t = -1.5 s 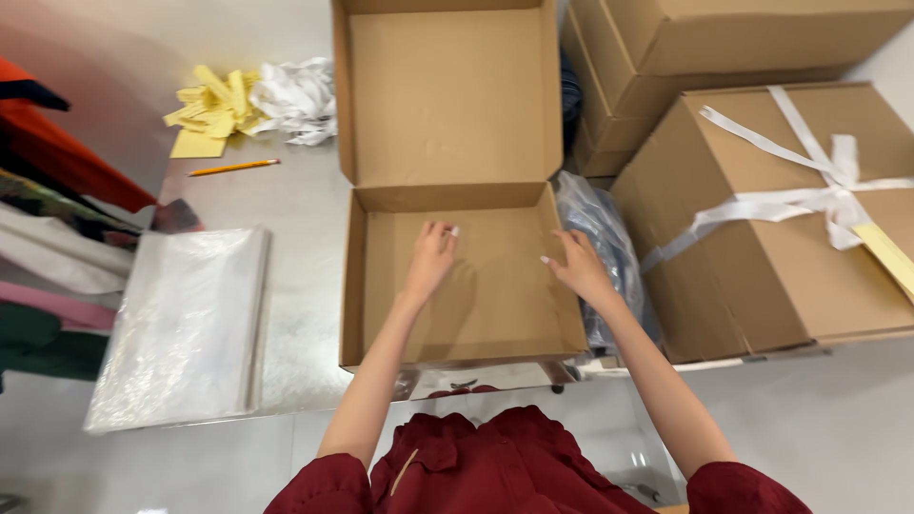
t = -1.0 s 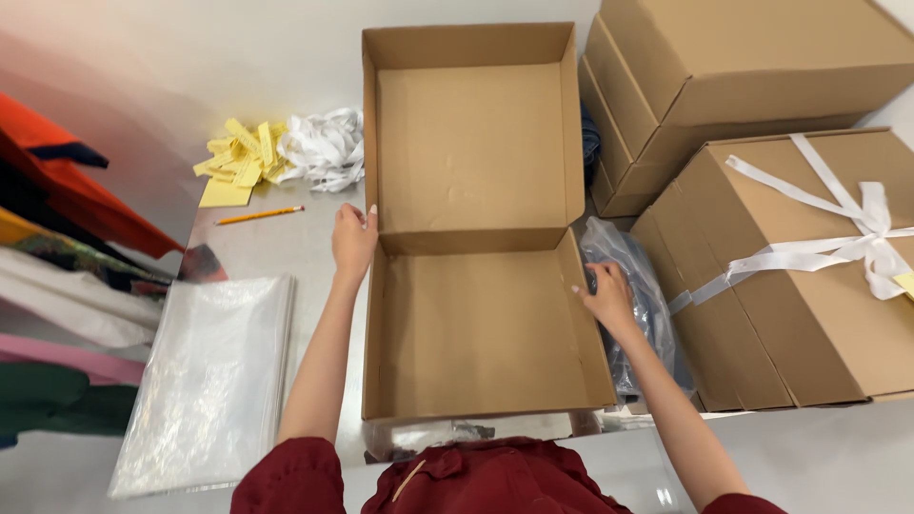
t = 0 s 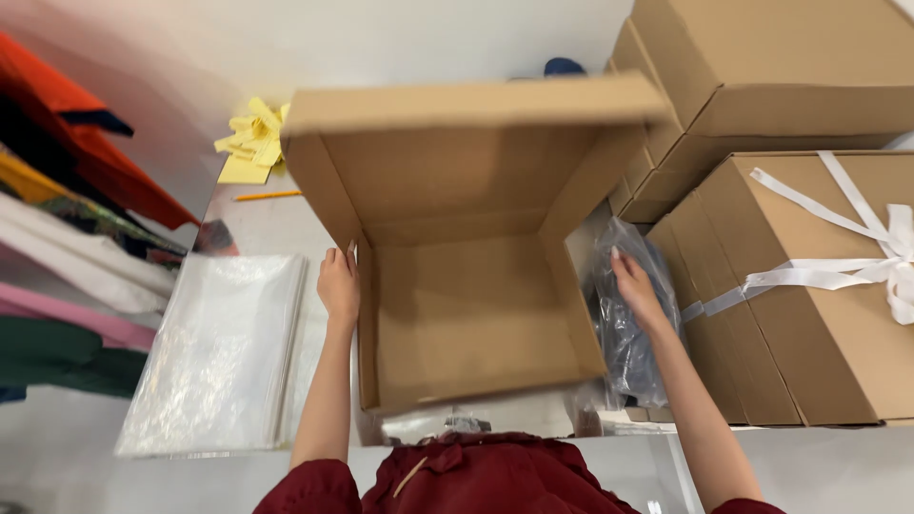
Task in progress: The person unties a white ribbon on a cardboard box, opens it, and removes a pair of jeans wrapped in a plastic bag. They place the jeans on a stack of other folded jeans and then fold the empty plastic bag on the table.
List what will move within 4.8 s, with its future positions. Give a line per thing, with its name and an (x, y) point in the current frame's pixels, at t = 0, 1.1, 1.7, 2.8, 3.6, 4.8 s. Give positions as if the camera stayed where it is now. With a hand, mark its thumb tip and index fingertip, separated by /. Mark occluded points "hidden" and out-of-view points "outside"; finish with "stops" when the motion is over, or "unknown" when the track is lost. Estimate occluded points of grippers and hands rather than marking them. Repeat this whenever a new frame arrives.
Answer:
brown cardboard box with hinged lid: (471, 264) (493, 339) (453, 304) (449, 278) (513, 67) outside
left hand: (348, 252)/(348, 260) (324, 291)/(281, 255) (336, 338)/(345, 336) (347, 310)/(339, 337) (407, 185)/(415, 195) (732, 89)/(677, 48)
right hand: (612, 247)/(611, 251) (619, 251)/(679, 189) (548, 333)/(536, 322) (542, 332)/(531, 306) (652, 246)/(653, 236) (879, 239)/(896, 216)

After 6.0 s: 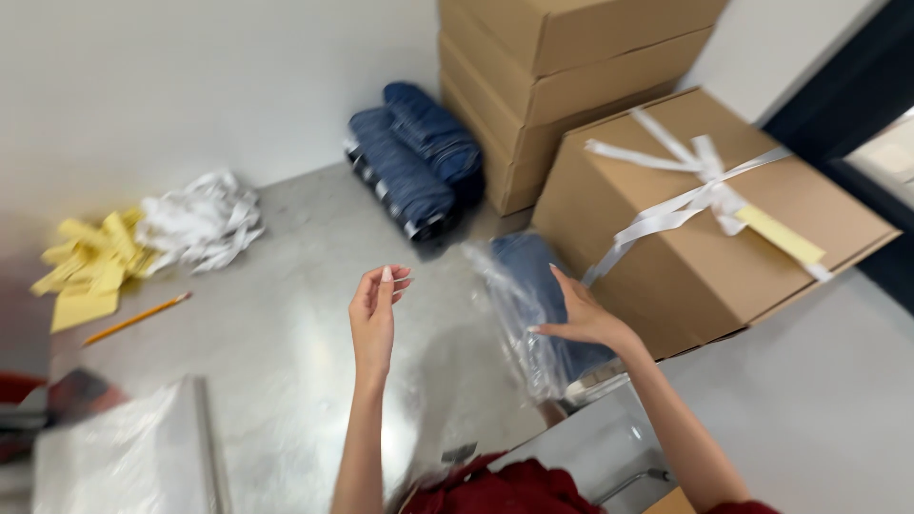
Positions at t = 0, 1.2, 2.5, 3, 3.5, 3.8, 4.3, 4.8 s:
rolled light blue jeans: (553, 303) (229, 434) (295, 393) stops
clear plastic zip bag: (524, 314) (239, 423) (387, 358) (399, 363) (402, 360) (400, 359) (385, 356) (386, 361)
left hand: (387, 272)/(402, 269) (141, 452)/(156, 454) (435, 315)/(430, 307) (402, 260)/(403, 261) (405, 241)/(410, 245) (393, 237)/(399, 238) (344, 244)/(350, 245) (332, 264)/(340, 265)
right hand: (531, 334)/(552, 267) (275, 370)/(261, 368) (449, 301)/(435, 282) (424, 296)/(419, 270) (407, 242)/(416, 250) (413, 260)/(422, 263) (476, 339)/(487, 343) (488, 351)/(489, 349)

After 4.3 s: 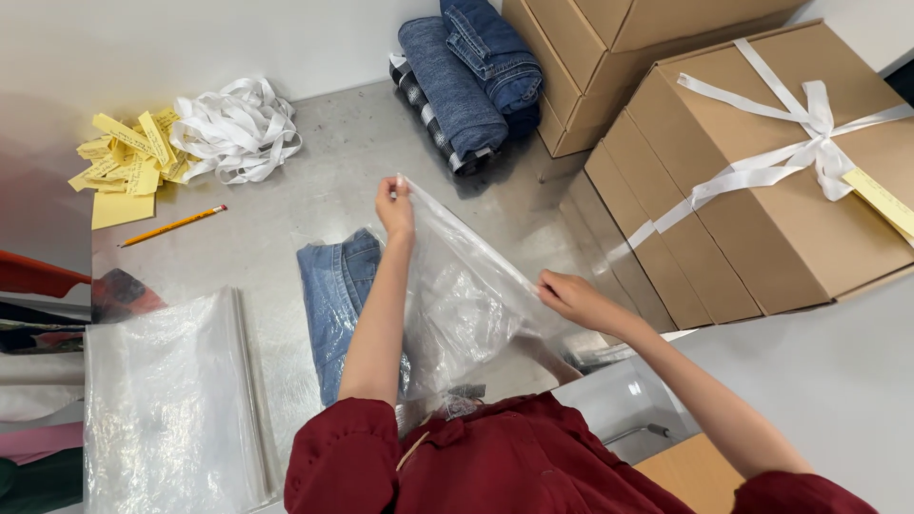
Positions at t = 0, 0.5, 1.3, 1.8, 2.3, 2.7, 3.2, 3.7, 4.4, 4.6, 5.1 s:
rolled light blue jeans: (340, 314) (340, 314) (340, 314) (340, 314) (340, 314) (340, 314) (340, 314) (340, 314) (347, 312) (348, 311) (368, 302)
clear plastic zip bag: (436, 297) (437, 298) (429, 299) (429, 295) (425, 291) (422, 291) (429, 283) (439, 276) (442, 265) (446, 263) (449, 268)
left hand: (398, 178)/(404, 180) (387, 198)/(395, 200) (487, 255)/(493, 277) (496, 267)/(502, 293) (462, 263)/(468, 282) (476, 264)/(474, 288) (447, 259)/(454, 279) (384, 274)/(392, 277) (312, 315)/(325, 320) (309, 319)/(322, 324) (311, 313)/(328, 318)
right hand: (539, 292)/(550, 297) (553, 306)/(552, 303) (515, 280)/(519, 291) (514, 288)/(512, 272) (545, 272)/(547, 257) (490, 272)/(489, 235) (529, 268)/(535, 235) (450, 283)/(432, 271) (382, 290)/(370, 288) (389, 292)/(366, 277) (373, 291)/(389, 291)

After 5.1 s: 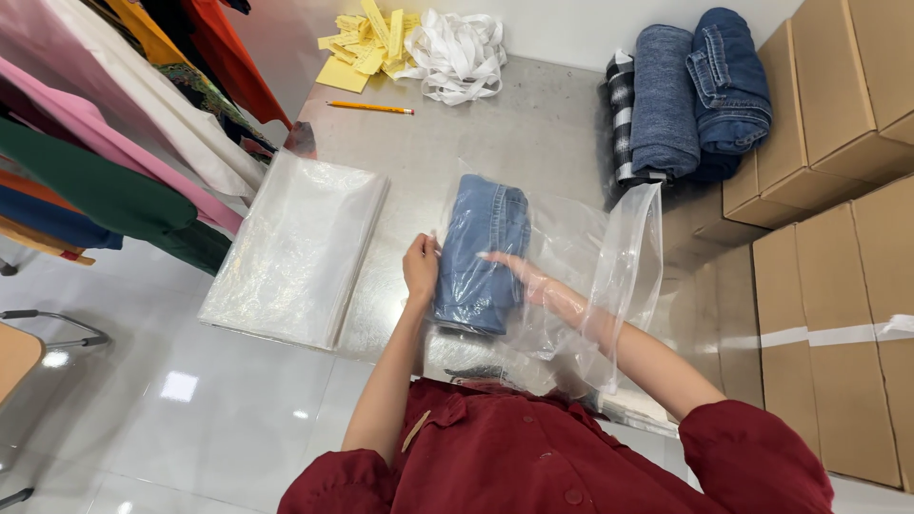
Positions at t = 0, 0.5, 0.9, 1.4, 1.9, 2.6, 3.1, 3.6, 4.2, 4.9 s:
rolled light blue jeans: (481, 254) (544, 281) (635, 312) (745, 351) (737, 236) (777, 63) (774, 68) (760, 75) (749, 85) (749, 85)
clear plastic zip bag: (550, 271) (515, 280) (525, 280) (506, 266) (506, 260) (510, 271) (510, 271) (510, 271) (510, 271) (523, 262)
left hand: (430, 237)/(439, 249) (393, 222)/(396, 234) (398, 228)/(402, 239) (394, 223)/(392, 231) (507, 189)/(499, 173) (610, 106)/(608, 115) (616, 117)/(617, 126) (585, 122)/(587, 131) (479, 174)/(476, 168) (466, 253)/(459, 236)
right hand: (488, 248)/(495, 258) (540, 277)/(548, 270) (635, 321)/(639, 291) (749, 378)/(765, 319) (739, 281)/(808, 228) (768, 77)/(844, 28) (772, 59)/(806, 5) (707, 83)/(731, 30) (761, 173)/(743, 166) (623, 283)/(648, 292)

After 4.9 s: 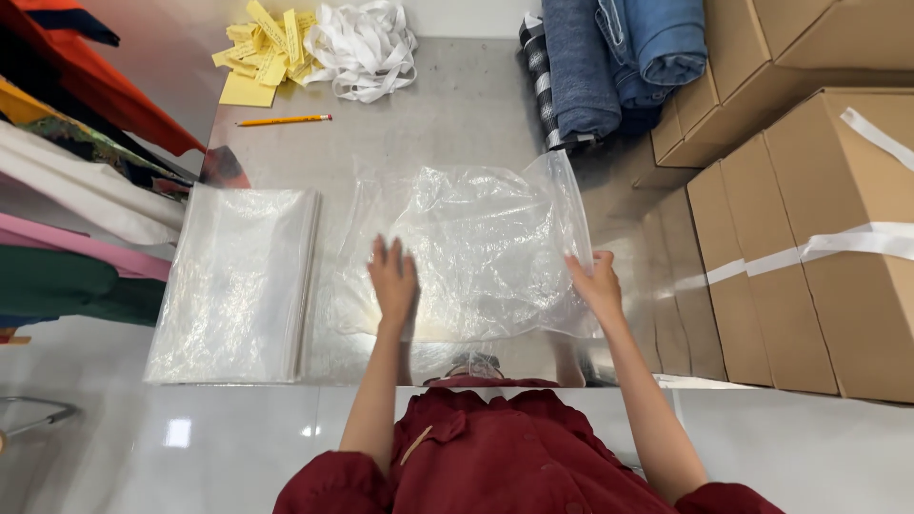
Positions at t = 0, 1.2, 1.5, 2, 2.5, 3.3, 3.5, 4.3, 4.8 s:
clear plastic zip bag: (471, 250) (480, 262) (492, 257) (463, 256) (448, 252) (448, 243) (450, 248) (489, 255) (494, 258)
left hand: (408, 255)/(398, 239) (369, 350)/(372, 341) (363, 352)/(370, 319) (380, 313)/(348, 329) (549, 333)/(550, 342) (516, 341)/(513, 364) (511, 341)/(509, 360) (469, 295)/(470, 272) (394, 295)/(374, 276)
right hand: (566, 253)/(593, 255) (622, 315)/(633, 306) (631, 309)/(634, 302) (585, 327)/(579, 331) (567, 343)/(565, 362) (582, 205)/(580, 211) (591, 200)/(586, 208) (477, 299)/(466, 277) (579, 296)/(586, 271)

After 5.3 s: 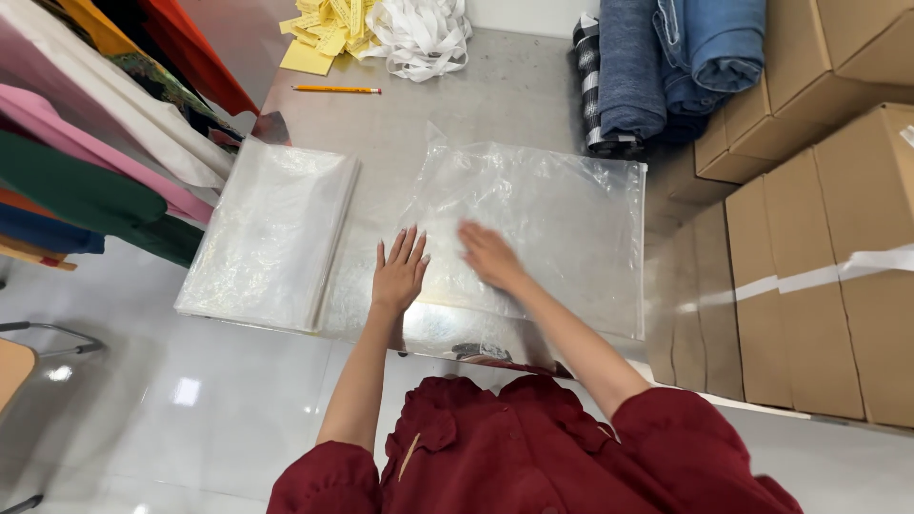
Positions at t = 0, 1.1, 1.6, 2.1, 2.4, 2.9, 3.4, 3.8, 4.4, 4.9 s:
left hand: (429, 258)/(425, 234) (481, 197)/(473, 175) (495, 183)/(499, 167) (456, 163)/(445, 146) (456, 155)/(452, 132) (440, 145)/(435, 131) (473, 154)/(470, 138) (502, 183)/(494, 158) (437, 177)/(422, 161) (456, 237)/(436, 219)
right hand: (461, 254)/(455, 231) (602, 234)/(615, 214) (523, 202)/(516, 179) (609, 198)/(621, 173) (587, 190)/(599, 169) (607, 192)/(623, 173) (564, 176)/(572, 156) (520, 191)/(528, 169) (592, 240)/(604, 222) (595, 277)/(606, 255)

